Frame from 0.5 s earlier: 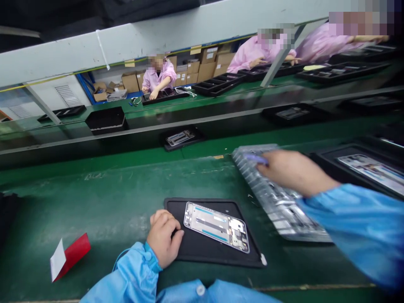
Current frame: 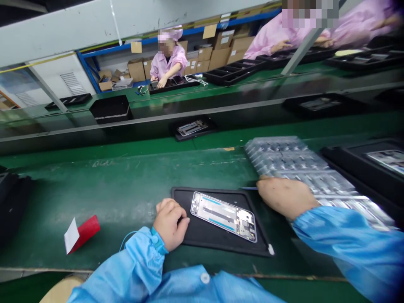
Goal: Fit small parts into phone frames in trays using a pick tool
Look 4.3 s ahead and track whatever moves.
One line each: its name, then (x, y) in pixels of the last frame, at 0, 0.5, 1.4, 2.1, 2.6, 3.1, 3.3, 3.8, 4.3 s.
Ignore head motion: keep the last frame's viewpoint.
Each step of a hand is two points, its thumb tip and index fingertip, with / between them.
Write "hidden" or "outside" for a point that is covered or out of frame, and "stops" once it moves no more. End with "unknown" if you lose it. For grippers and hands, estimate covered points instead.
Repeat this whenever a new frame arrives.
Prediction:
purple pick tool: (251, 189) (221, 207) (259, 250) (234, 222) (228, 224) (233, 223) (230, 225) (228, 227) hidden
black tray with phone frame: (221, 221) (221, 221) (221, 221) (221, 221) (221, 221) (221, 221) (221, 221) (211, 217) (219, 222)
small black flex part: hidden (219, 227) (233, 221) hidden hidden hidden hidden hidden (227, 213)
left hand: (186, 217)/(185, 219) (211, 221)/(212, 214) (232, 224)/(232, 227) (221, 233)/(211, 208) (222, 234)/(213, 209) (223, 236)/(212, 210) (223, 235)/(213, 209) (181, 200)/(187, 192) (200, 236)/(200, 203)
right hand: (266, 186)/(265, 192) (212, 217)/(217, 222) (241, 232)/(233, 225) (231, 209)/(227, 207) (234, 212)/(224, 210) (232, 213)/(225, 211) (227, 212)/(224, 210) (231, 222)/(222, 211) unknown

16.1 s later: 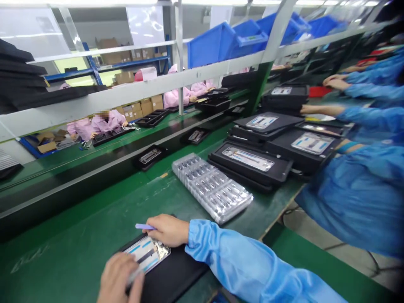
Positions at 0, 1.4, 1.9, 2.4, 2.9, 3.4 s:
purple pick tool: (145, 226) (159, 249) (160, 251) (161, 251) (165, 262) (174, 228)
black tray with phone frame: (158, 268) (173, 277) stops
left hand: (138, 274)/(142, 270) (164, 278)/(153, 259) stops
right hand: (150, 234)/(147, 233) (162, 243)/(160, 246) (162, 247)/(161, 246) (162, 247)/(160, 246) (170, 256)/(162, 250) (162, 241)/(164, 243)

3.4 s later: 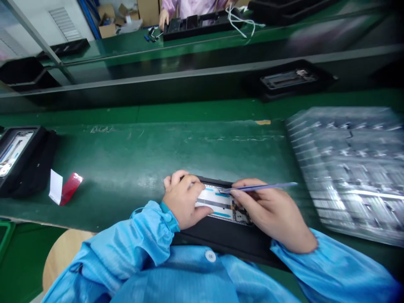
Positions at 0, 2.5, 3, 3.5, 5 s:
purple pick tool: (264, 187) hidden hidden outside (280, 212)
black tray with phone frame: hidden (73, 154) (226, 207) (223, 207) (239, 226)
left hand: (211, 209)/(205, 189) (69, 207)/(74, 207) (178, 197)/(176, 197) (190, 184)/(191, 182) (238, 236)/(234, 223)

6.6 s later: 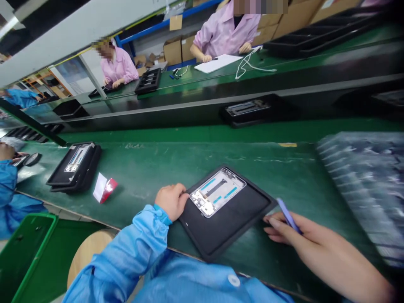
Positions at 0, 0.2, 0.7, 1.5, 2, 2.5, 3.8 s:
purple pick tool: hidden (285, 201) (261, 194) (249, 219) (238, 229) (235, 224) (233, 227)
black tray with phone frame: (225, 210) (225, 208) (246, 228) (244, 222) stops
left hand: (185, 194)/(185, 193) (194, 205)/(193, 204) (241, 231)/(235, 225) (230, 218)/(231, 214) (215, 214)/(217, 205) stops

